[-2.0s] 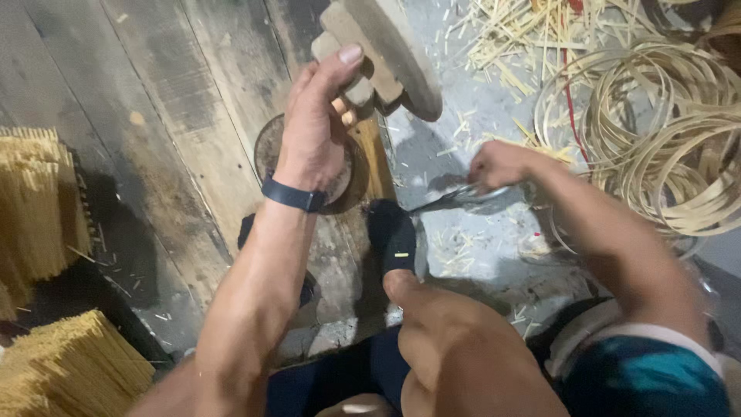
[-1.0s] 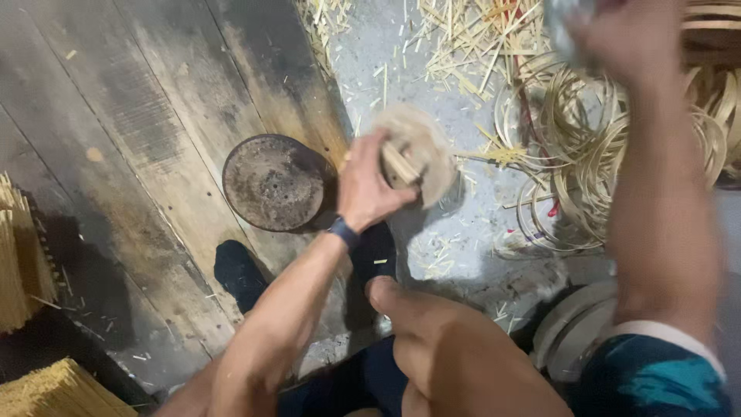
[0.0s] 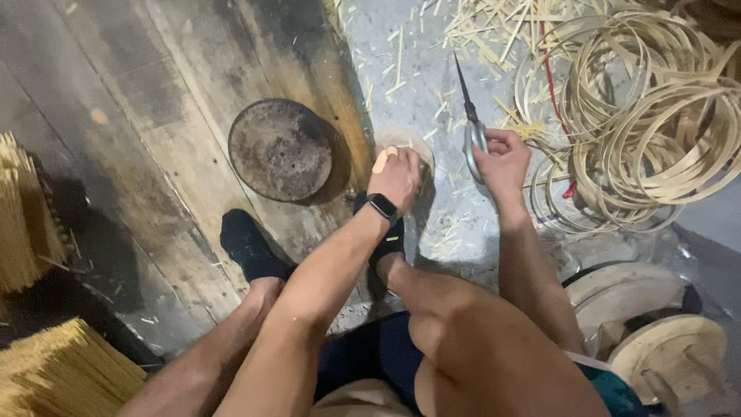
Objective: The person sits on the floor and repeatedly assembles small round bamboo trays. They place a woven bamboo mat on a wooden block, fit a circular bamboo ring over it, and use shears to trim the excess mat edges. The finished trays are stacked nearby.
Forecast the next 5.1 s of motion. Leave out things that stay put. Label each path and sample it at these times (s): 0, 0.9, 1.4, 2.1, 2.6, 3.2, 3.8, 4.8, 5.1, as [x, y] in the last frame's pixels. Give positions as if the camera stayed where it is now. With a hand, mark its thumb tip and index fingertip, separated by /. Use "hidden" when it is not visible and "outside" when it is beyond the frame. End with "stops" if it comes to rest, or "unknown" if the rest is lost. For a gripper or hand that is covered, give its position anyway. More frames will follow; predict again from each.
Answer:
pale wooden disc mold with handle: [404, 158] [386, 227] hidden hidden hidden hidden hidden [405, 198] [405, 198]
metal shears: [471, 122] [446, 98] stops
dark round wooden block: [281, 151] [281, 151] [308, 134] [290, 190] hidden hidden hidden hidden hidden
woven bamboo mat: hidden hidden outside [214, 129] [294, 131] [286, 132] [288, 135] [266, 151] [266, 151]
bamboo ring: hidden hidden hidden hidden hidden hidden hidden [400, 205] [331, 272]
left hand: [406, 179]/[403, 152] [399, 238]/[410, 218] outside [252, 195]/[249, 163] [263, 154]/[254, 149] [307, 182]/[312, 186] [305, 186]/[309, 186] [327, 148]/[325, 118] [185, 165]/[267, 185]
right hand: [473, 145]/[486, 135] [370, 114]/[374, 109] [339, 140]/[344, 144] [355, 115]/[338, 122] [337, 124]/[344, 115] [332, 123]/[339, 114] [349, 116]/[362, 100] [364, 133]/[349, 114] [259, 249]/[246, 232]

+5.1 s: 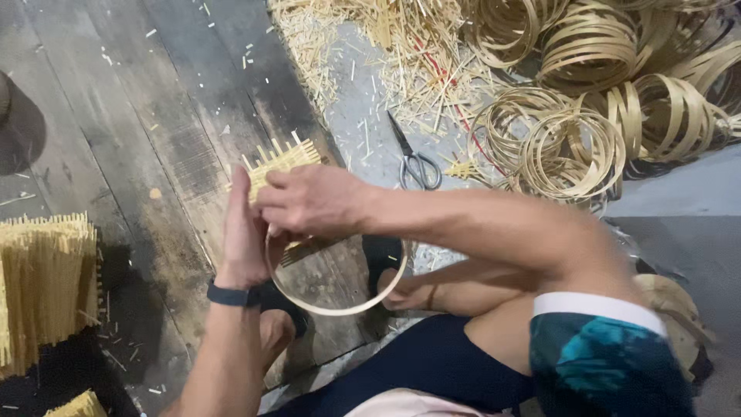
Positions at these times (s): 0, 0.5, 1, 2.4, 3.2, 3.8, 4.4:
woven bamboo mat: [281, 180] [281, 180] [281, 180] [281, 180] [281, 180] [280, 174] [290, 192]
bamboo ring: [337, 253] [324, 234] [290, 189] [295, 189] [299, 195] [299, 188] [304, 197]
left hand: [232, 181]/[285, 196] [242, 176]/[277, 193] [219, 169]/[231, 186] [264, 212]/[256, 209] [260, 211]/[254, 212] [268, 162]/[268, 162] [278, 165]/[277, 163]
right hand: [285, 228]/[277, 212] [275, 203]/[278, 177] [318, 127]/[331, 154] [323, 163]/[325, 156] [322, 172]/[320, 157] [305, 238]/[282, 209] [289, 150]/[302, 159]

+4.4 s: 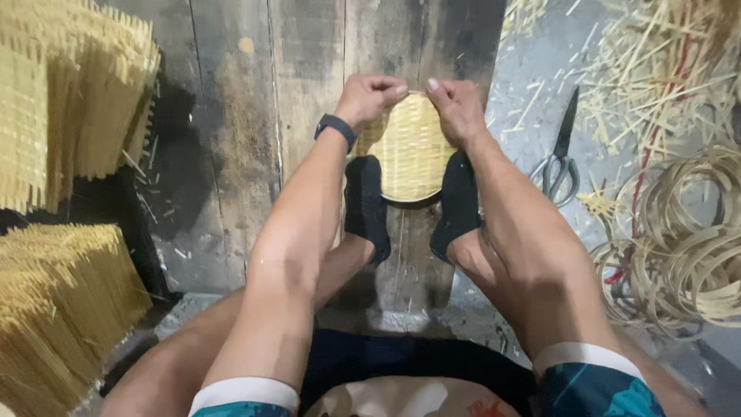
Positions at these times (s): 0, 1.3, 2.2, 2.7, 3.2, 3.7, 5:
metal shears: [560, 156] [560, 156] [560, 156] [545, 161] [537, 178] [495, 161] [509, 164]
dark round wooden block: hidden hidden [427, 145] [427, 156] [429, 156] [439, 160] [442, 166]
woven bamboo mat: [410, 145] [422, 123] [435, 159] [433, 165] [438, 167] [445, 168] [453, 168]
bamboo ring: [410, 146] [417, 110] [431, 150] [427, 157] [429, 158] [438, 162] [442, 166]
left hand: [404, 90]/[403, 86] [403, 101]/[392, 66] [316, 152]/[307, 144] [427, 174]/[370, 123] [428, 172]/[379, 123] [437, 202]/[445, 132] [450, 204]/[447, 137]
right hand: [431, 83]/[436, 100] [641, 197]/[638, 187] [409, 174]/[412, 135] [527, 175]/[549, 164] [525, 213]/[542, 205] [494, 182]/[528, 169] [517, 180]/[541, 169]

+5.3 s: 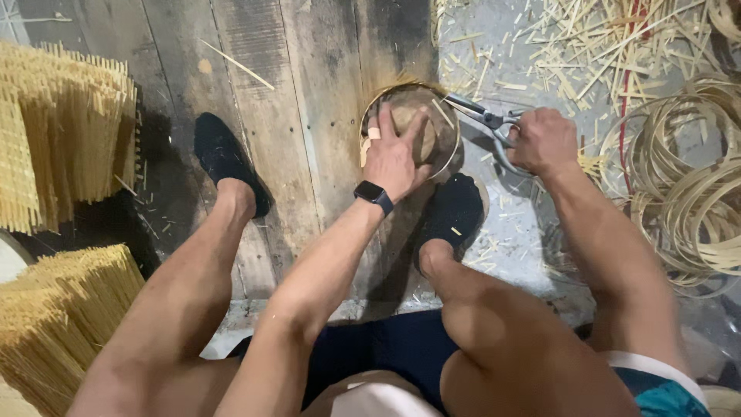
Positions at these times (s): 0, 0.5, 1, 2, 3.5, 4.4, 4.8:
metal shears: [492, 123] [487, 125] [482, 122] [462, 116] [475, 118] [519, 96] [519, 96]
dark round wooden block: [410, 133] [412, 139] [413, 140] [403, 135] [390, 135] [412, 154] [416, 151]
bamboo ring: [410, 133] [412, 139] [413, 140] [403, 135] [390, 135] [412, 154] [416, 151]
left hand: [423, 172]/[422, 111] [434, 165]/[414, 107] [422, 173]/[439, 120] [421, 169]/[408, 104] [413, 173]/[391, 108] [404, 112]/[399, 109] [416, 101]/[410, 95]
right hand: [505, 133]/[525, 130] [500, 142]/[522, 131] [492, 140]/[517, 125] [482, 134]/[503, 119] [478, 138]/[508, 120] [468, 136]/[477, 120] [449, 123]/[453, 126]

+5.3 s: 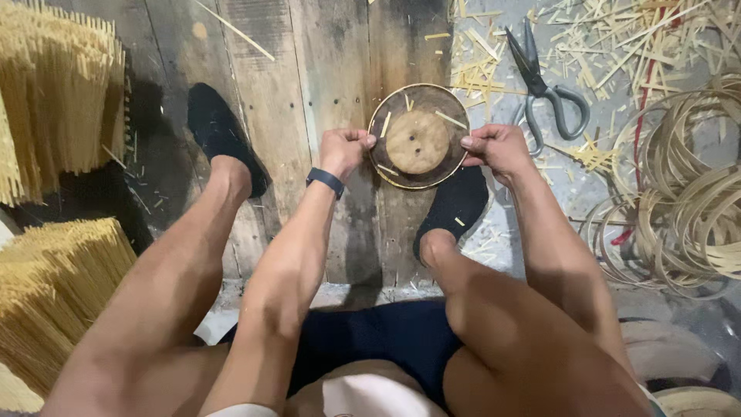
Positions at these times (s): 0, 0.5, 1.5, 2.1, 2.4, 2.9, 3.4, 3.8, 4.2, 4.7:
dark round wooden block: [418, 137] [417, 123] [426, 141] [516, 120] [515, 123] [466, 126] [375, 102] [381, 103] stops
woven bamboo mat: hidden hidden [395, 126] [377, 115] [375, 156] hidden hidden hidden hidden hidden
bamboo ring: [418, 137] [417, 123] [393, 126] [376, 115] [375, 156] hidden hidden hidden hidden hidden
small stack of woven bamboo mats: hidden hidden hidden hidden hidden hidden hidden outside outside [72, 71]
left hand: [373, 138]/[369, 138] [389, 159]/[392, 159] [365, 116]/[368, 105] [336, 117]/[334, 106] [329, 153]/[324, 160] [400, 71]/[401, 83] [230, 76]/[184, 36] [68, 128]/outside outside unknown
right hand: [466, 139]/[467, 138] [453, 148]/[457, 154] [425, 167]/[445, 110] [544, 147]/[540, 98] [538, 150]/[547, 95] [495, 144]/[491, 101] [419, 115]/[415, 116] [439, 128]/[436, 136] [446, 126]/[444, 132] [446, 128]/[444, 132]

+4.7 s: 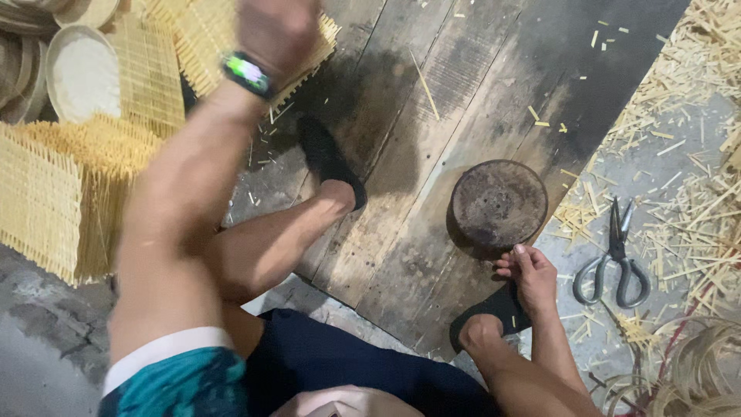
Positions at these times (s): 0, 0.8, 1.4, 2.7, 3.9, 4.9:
small stack of woven bamboo mats: [298, 32] [433, 68] stops
woven bamboo mat: [148, 75] [139, 52] hidden [513, 201] [496, 197] [619, 302]
right hand: [520, 248]/[513, 249] [528, 253]/[522, 254] [542, 242]/[529, 246] [530, 225]/[542, 229] [636, 289]/[632, 287] [693, 350]/[684, 342]

